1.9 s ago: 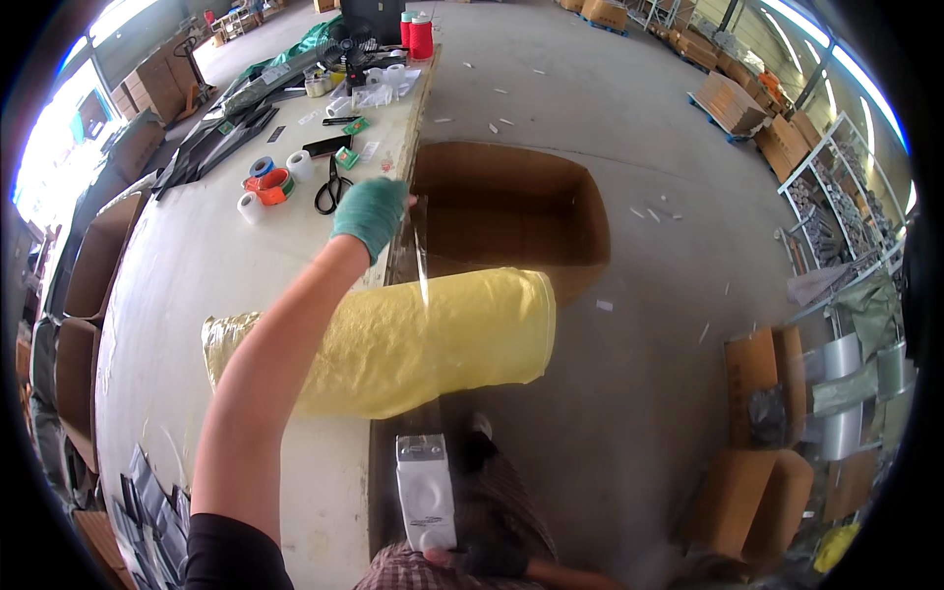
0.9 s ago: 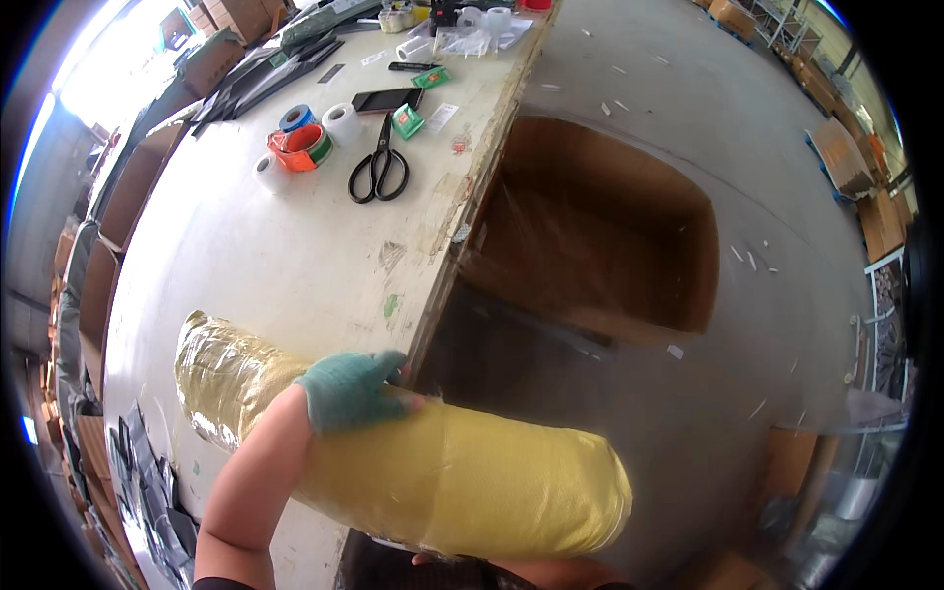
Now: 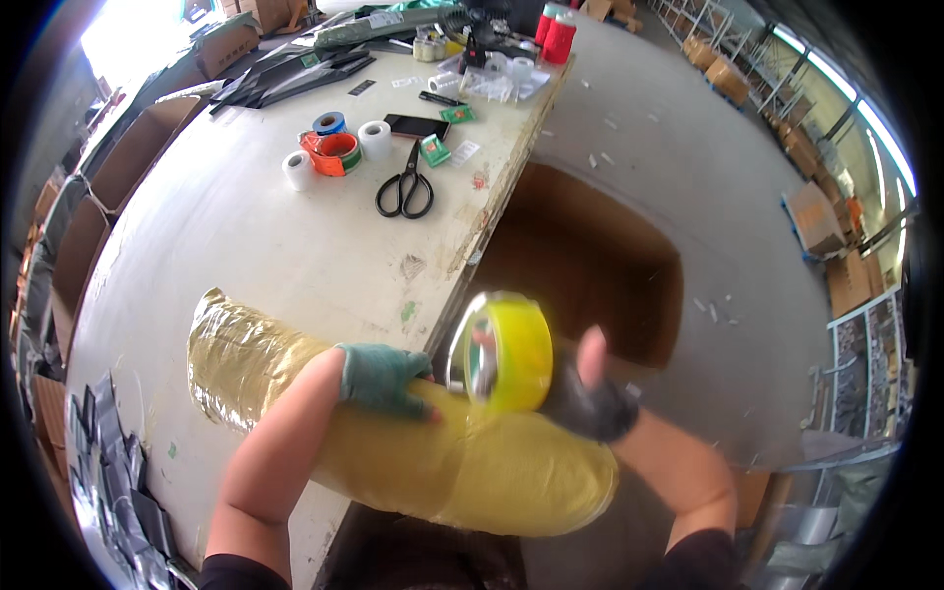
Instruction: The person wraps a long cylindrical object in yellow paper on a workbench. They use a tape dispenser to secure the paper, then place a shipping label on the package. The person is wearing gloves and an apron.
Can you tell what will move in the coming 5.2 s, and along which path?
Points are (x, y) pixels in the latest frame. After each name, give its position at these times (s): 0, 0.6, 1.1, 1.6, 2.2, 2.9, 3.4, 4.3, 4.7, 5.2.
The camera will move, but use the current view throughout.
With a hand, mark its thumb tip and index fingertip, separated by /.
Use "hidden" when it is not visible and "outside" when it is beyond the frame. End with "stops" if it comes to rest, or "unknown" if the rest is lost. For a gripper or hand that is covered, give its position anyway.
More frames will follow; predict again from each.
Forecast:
yellow wrapped cylindrical package: (398, 438) (397, 428) (387, 420) (384, 428) (369, 408) (374, 416) (375, 400) (373, 382) (389, 387) (391, 366)
white tape dispenser with yellow tape roll: (499, 354) (420, 533) (405, 535) (478, 310) (483, 520) (524, 289) (550, 327) (607, 413) (538, 323) (510, 530)
left hand: (434, 421)/(424, 381) (419, 387)/(415, 377) (401, 434)/(401, 381) (399, 447)/(398, 403) (404, 400)/(405, 372) (433, 460)/(440, 406) (437, 447)/(431, 384) (441, 400)/(412, 340) (444, 419)/(422, 359) (443, 384)/(423, 339)
right hand: (608, 329)/(484, 330) (399, 556)/(394, 519) (416, 556)/(391, 527) (533, 296)/(468, 294) (580, 543)/(459, 486) (605, 287)/(513, 294) (564, 399)/(493, 391) (720, 375)/(590, 349) (618, 311)/(542, 302) (566, 489)/(501, 481)

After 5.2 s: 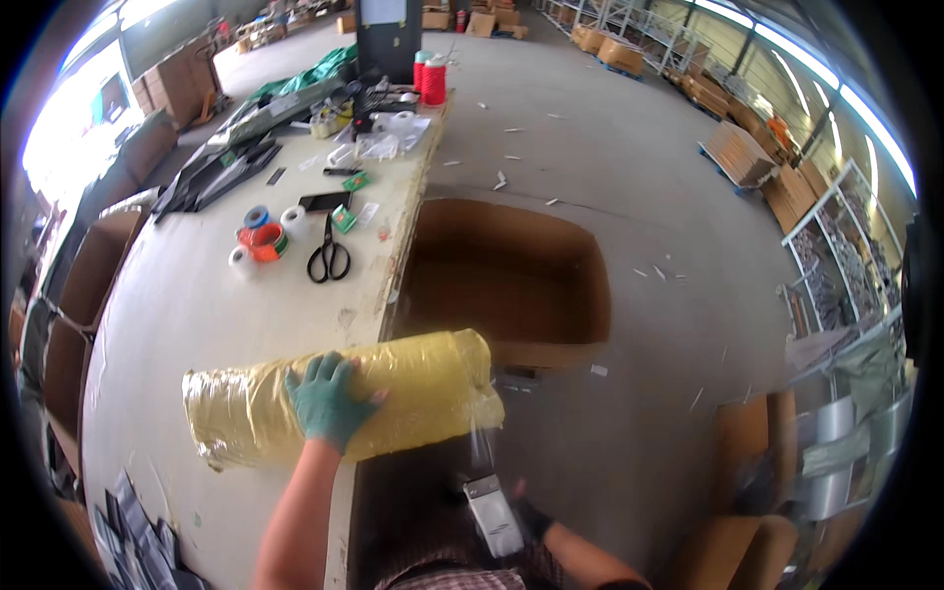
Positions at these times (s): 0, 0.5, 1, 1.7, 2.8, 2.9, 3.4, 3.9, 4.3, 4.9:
yellow wrapped cylindrical package: (347, 400) (339, 405) (342, 386) (334, 395) (290, 407) (290, 407) (290, 407) (322, 406) (294, 420) (303, 436)
white tape dispenser with yellow tape roll: (493, 515) (514, 353) (499, 497) (517, 405) (491, 432) (483, 457) (481, 447) (474, 435) (470, 427) (421, 437)
left hand: (382, 399)/(358, 370) (357, 402)/(341, 372) (358, 385)/(343, 360) (458, 435)/(453, 426) (391, 400)/(421, 413) (388, 419)/(419, 433) (306, 408)/(303, 408) (367, 395)/(358, 346) (364, 407)/(366, 395) (371, 418)/(370, 413)
right hand: (527, 467)/(471, 475) (580, 329)/(495, 342) (514, 495)/(482, 509) (515, 394)/(505, 406) (548, 466)/(488, 450) (550, 484)/(485, 466) (537, 453)/(495, 458) (501, 438)/(474, 431) (484, 433)/(477, 429) (416, 438)/(423, 435)

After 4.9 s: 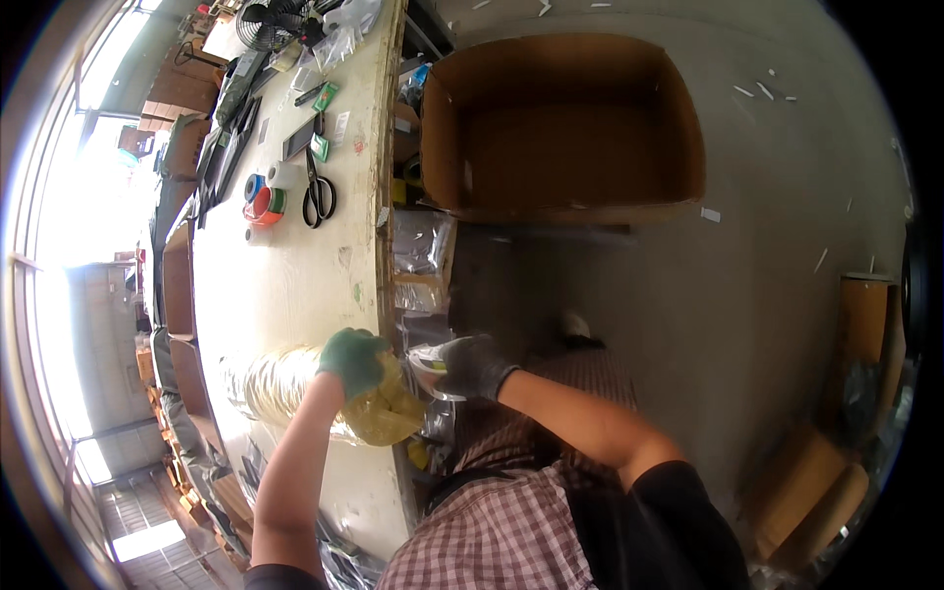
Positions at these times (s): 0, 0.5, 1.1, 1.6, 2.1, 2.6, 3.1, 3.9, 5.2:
yellow wrapped cylindrical package: (325, 392) (321, 417) (304, 405) (307, 397) (307, 404) (328, 389) (327, 420) (296, 455) (253, 489)
white tape dispenser with yellow tape roll: (438, 370) (468, 348) (339, 309) (339, 309) (339, 309) (339, 309) (339, 309) (336, 314) (319, 501)
left hand: (378, 363)/(383, 353) (402, 432)/(405, 410) (389, 444)/(387, 424) (377, 416)/(365, 392) (353, 429)/(337, 410) (243, 329)/(229, 318) (288, 468)/(296, 459) (355, 507)/(343, 505) (307, 508)/(325, 499)
right hand: (425, 378)/(445, 364) (447, 357)/(456, 331) (382, 388)/(382, 370) (371, 428)/(372, 410) (392, 407)/(392, 384) (439, 384)/(408, 394) (335, 396)/(355, 373) (353, 330)/(346, 290) (357, 512)/(333, 495)

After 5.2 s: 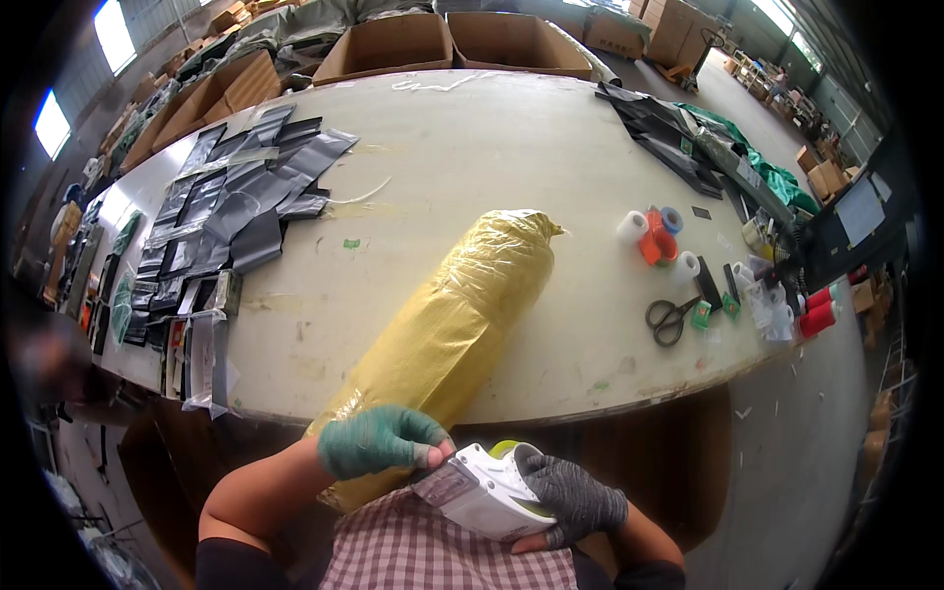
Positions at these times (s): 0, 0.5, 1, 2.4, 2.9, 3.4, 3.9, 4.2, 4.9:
yellow wrapped cylindrical package: (443, 342) (443, 342) (443, 342) (433, 344) (447, 351) (435, 341) (463, 340) stops
white tape dispenser with yellow tape roll: (487, 490) (501, 493) (502, 490) (503, 428) (526, 469) (566, 428) (506, 485) (515, 495) (499, 476)
left hand: (440, 449)/(449, 456) (453, 494)/(485, 448) (459, 506)/(473, 471) (407, 339)/(381, 274) (441, 386)/(409, 317) (485, 443)/(496, 415) (474, 419)/(491, 436) (471, 471)/(513, 423) (496, 386)/(494, 389)
right hand: (515, 550)/(486, 490) (532, 532)/(506, 503) (532, 510)/(520, 498) (538, 453)/(512, 440) (543, 485)/(538, 482) (585, 449)/(567, 448) (524, 543)/(535, 503) (528, 539)/(532, 511) (528, 541)/(529, 486)

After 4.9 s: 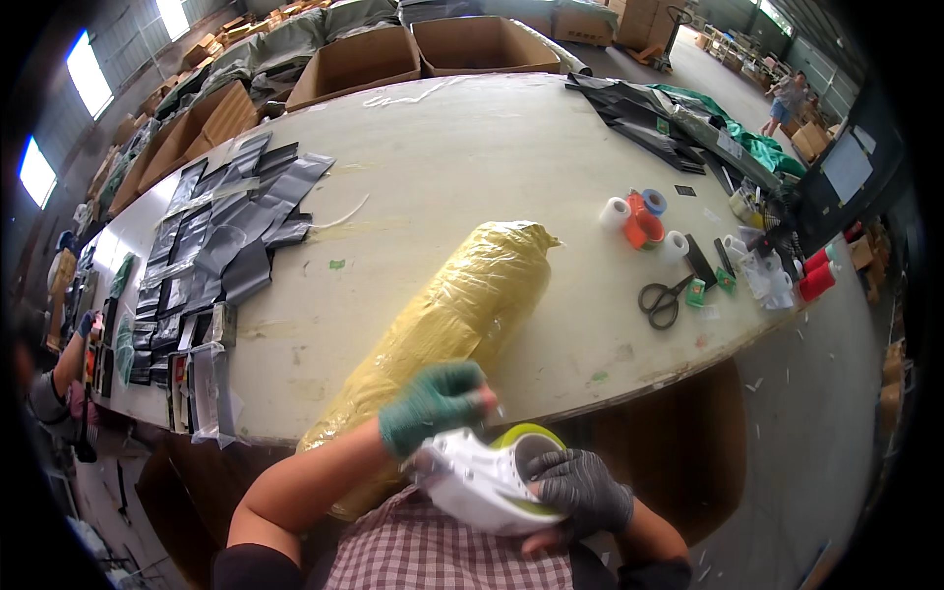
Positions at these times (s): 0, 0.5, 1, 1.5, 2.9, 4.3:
yellow wrapped cylindrical package: (440, 347) (442, 355) (437, 350) (434, 348) (435, 359) (390, 358)
white tape dispenser with yellow tape roll: (491, 478) (540, 429) (530, 420) (511, 493) (509, 479) (593, 338)
left hand: (478, 389)/(478, 392) (394, 315)/(381, 306) (489, 414)/(493, 406) (449, 426)/(484, 461) (432, 456)/(449, 417) (284, 473)/(301, 435)
right hand: (529, 541)/(523, 486) (564, 442)/(558, 441) (550, 420)/(544, 426) (535, 546)/(553, 513) (511, 472)/(518, 473) (487, 237)/(507, 214)

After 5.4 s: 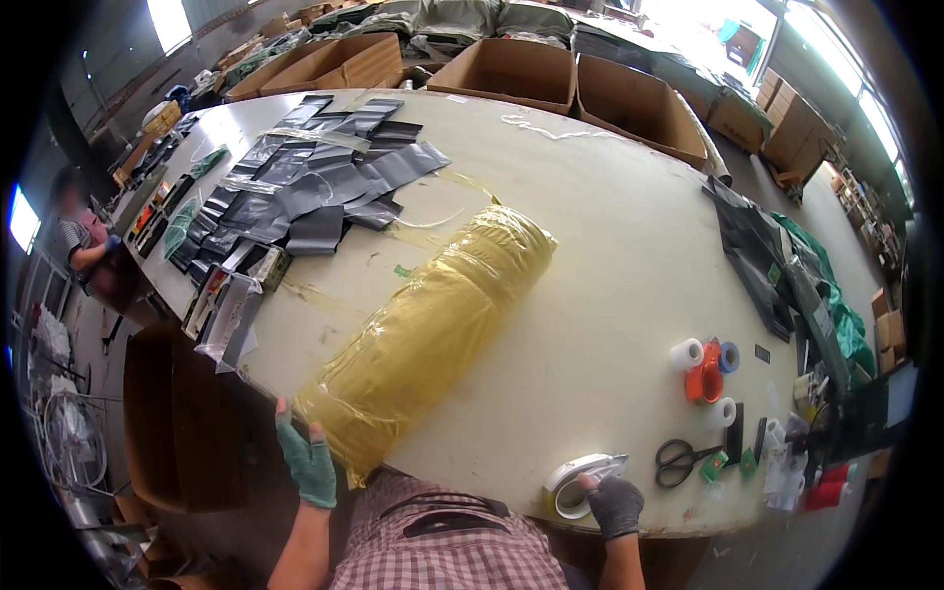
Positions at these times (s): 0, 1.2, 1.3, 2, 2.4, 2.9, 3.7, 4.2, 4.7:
white printed shipping label: (227, 319) (227, 319) (227, 319) (235, 316) (231, 283) (350, 355) (371, 355) (326, 385) (484, 306)
left hand: (328, 426)/(295, 400) (350, 349)/(382, 364) (352, 349)/(384, 364) (250, 321)/(254, 302) (231, 291)/(234, 286) (299, 368)/(318, 361) (327, 405)/(331, 402) (331, 417)/(331, 409) (260, 456)/(254, 448)
right hand: (582, 476)/(601, 494) (407, 379)/(452, 360) (406, 379)/(452, 359) (415, 381)/(458, 349) (408, 392)/(439, 360) (354, 380)/(367, 369) (363, 383)/(389, 364) (343, 408)/(343, 393) (484, 373)/(495, 341)

